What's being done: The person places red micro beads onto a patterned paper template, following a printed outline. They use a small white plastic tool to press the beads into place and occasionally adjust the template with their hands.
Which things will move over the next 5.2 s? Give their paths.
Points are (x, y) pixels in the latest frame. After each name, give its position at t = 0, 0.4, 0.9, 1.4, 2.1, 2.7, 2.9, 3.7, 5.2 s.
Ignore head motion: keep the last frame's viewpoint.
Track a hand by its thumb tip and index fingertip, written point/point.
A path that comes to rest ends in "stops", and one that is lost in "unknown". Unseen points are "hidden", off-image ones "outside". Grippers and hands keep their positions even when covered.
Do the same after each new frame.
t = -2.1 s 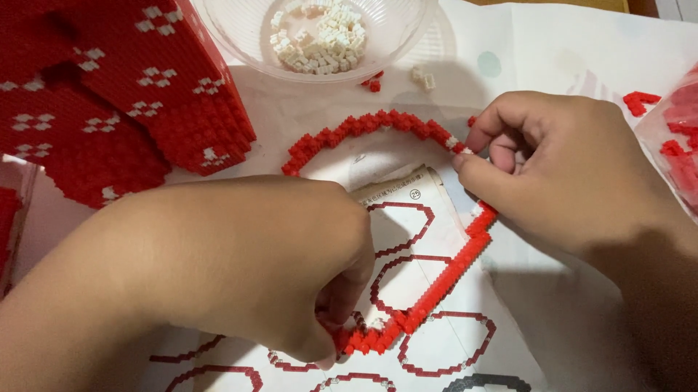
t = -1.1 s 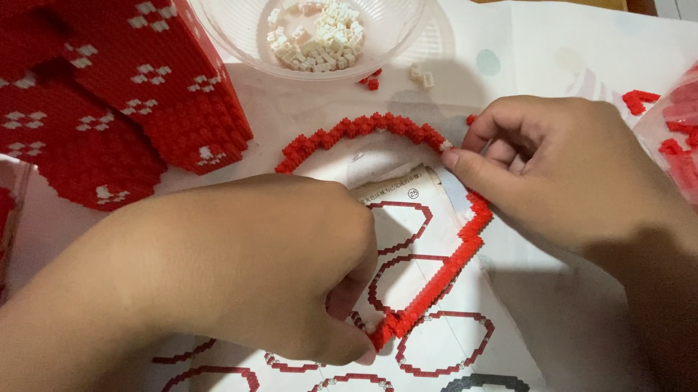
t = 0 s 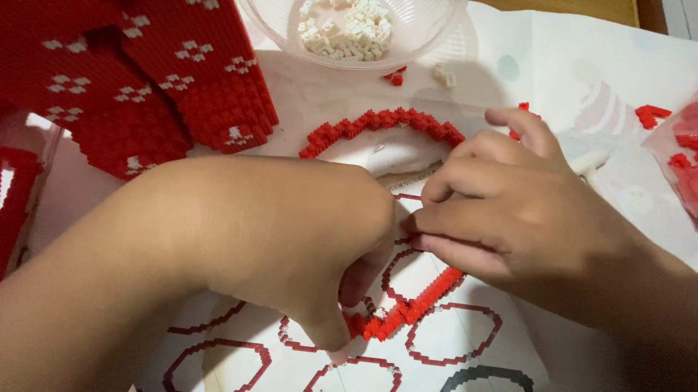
small red brick: (412, 236) (413, 228) (406, 313) (404, 313) (403, 314) (400, 315) (399, 315) hidden hidden
left hand: (335, 341)/(331, 313) (333, 343)/(319, 320) (334, 352)/(333, 314) (338, 353)/(333, 314) (338, 350)/(329, 317) (342, 354)/(334, 321) (339, 353)/(337, 314) (337, 356)/(336, 314) (381, 340)/(322, 303)
right hand: (422, 236)/(428, 233) (426, 251)/(410, 211) (416, 306)/(432, 306) (416, 303)/(430, 311) (422, 294)/(442, 243) (417, 302)/(435, 317) (410, 302)/(439, 316) (448, 290)/(437, 296) (599, 82)/(592, 86)

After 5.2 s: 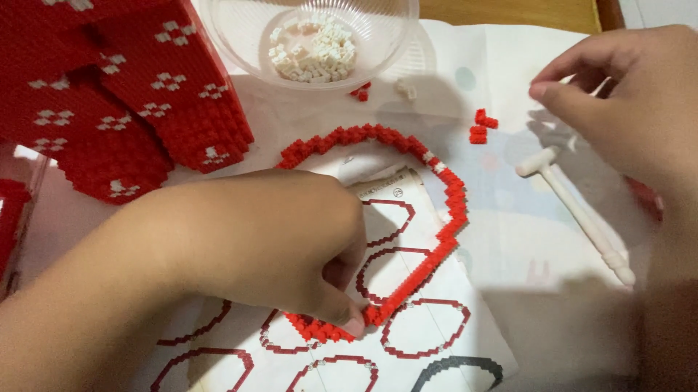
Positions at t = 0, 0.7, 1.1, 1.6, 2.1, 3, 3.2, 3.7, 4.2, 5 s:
red micro-brick ring: (368, 229) (362, 227) (363, 228) (364, 232) (366, 233) (359, 237) stops
long red brick: hidden hidden (582, 107) (419, 227) (399, 263) (368, 319) (359, 322) stops
left hand: (356, 331)/(299, 300) (353, 322)/(304, 304) (353, 323)/(298, 302) (355, 329)/(299, 305) (359, 335)/(294, 308) (322, 375)/(315, 328) (319, 376)/(306, 329) (324, 379)/(311, 321) stops
right hand: (541, 86)/(537, 90) (578, 113)/(600, 120) (592, 112)/(601, 143) (420, 233)/(423, 224) (386, 229)/(374, 223) (384, 305)/(393, 306) (399, 332)/(401, 323) (398, 340)/(405, 325) (400, 337)/(404, 322) (396, 336)/(399, 320)

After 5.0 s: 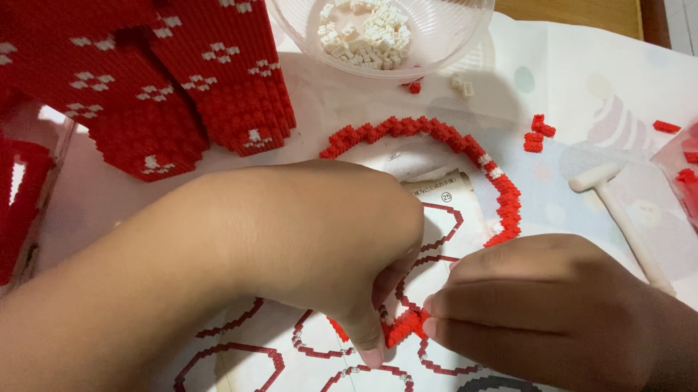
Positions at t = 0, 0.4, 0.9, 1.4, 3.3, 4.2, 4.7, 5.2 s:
left hand: (375, 373)/(359, 311) (373, 368)/(357, 314) (376, 369)/(354, 311) (375, 371)/(358, 319) (372, 369)/(356, 317) (367, 362)/(351, 312) (365, 361)/(343, 312) (363, 356)/(345, 315)
right hand: (450, 338)/(452, 322) (449, 344)/(457, 325) (455, 343)/(449, 324) (454, 340)/(444, 324) (486, 317)/(470, 297) (441, 316)/(454, 312) (463, 286)/(460, 270) (490, 180)/(493, 192)

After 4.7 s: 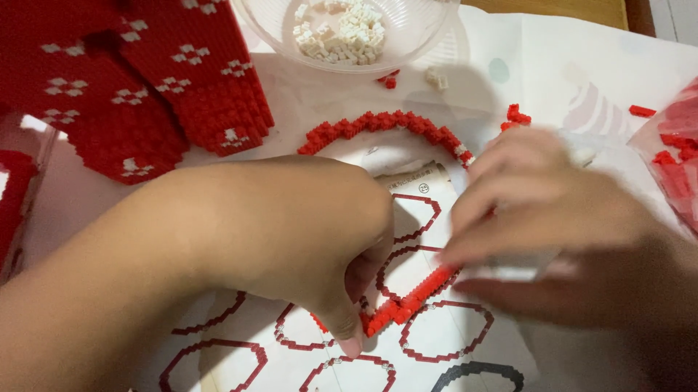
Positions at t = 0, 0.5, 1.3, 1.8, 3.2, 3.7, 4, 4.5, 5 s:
tiny red brick: (389, 83) (389, 83) (389, 83) (389, 83) hidden (440, 125) (442, 127) (464, 130) (459, 121)
left hand: (352, 356)/(330, 309) (351, 351)/(333, 312) (377, 328)/(320, 307) (372, 330)/(321, 308) (372, 341)/(320, 316) (373, 342)/(324, 315) (371, 342)/(322, 316) (367, 341)/(323, 315) (362, 339)/(317, 318)
right hand: (448, 279)/(445, 263) (476, 174)/(478, 186) (482, 156)/(493, 171) (590, 83)/(581, 73) (459, 141)/(399, 94) (452, 133)/(436, 133) (450, 137)/(438, 132) (470, 138)/(469, 136) (464, 132)/(460, 120)

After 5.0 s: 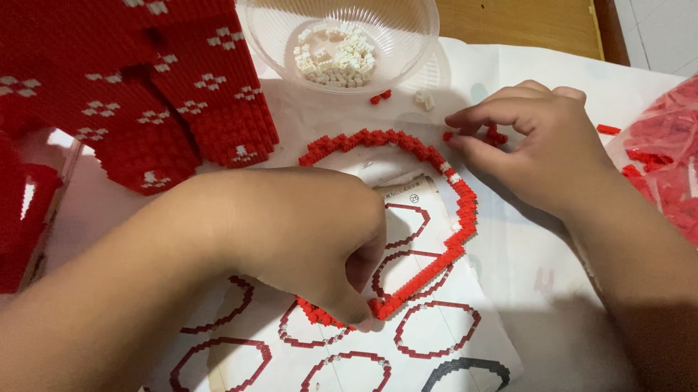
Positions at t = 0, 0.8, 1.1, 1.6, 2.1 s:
tiny red brick: (448, 136) (397, 247) (396, 301) stops
right hand: (453, 146)/(449, 135) (406, 261)/(409, 262) (411, 304)/(403, 304) (409, 299)/(404, 305) (408, 298)/(403, 304)

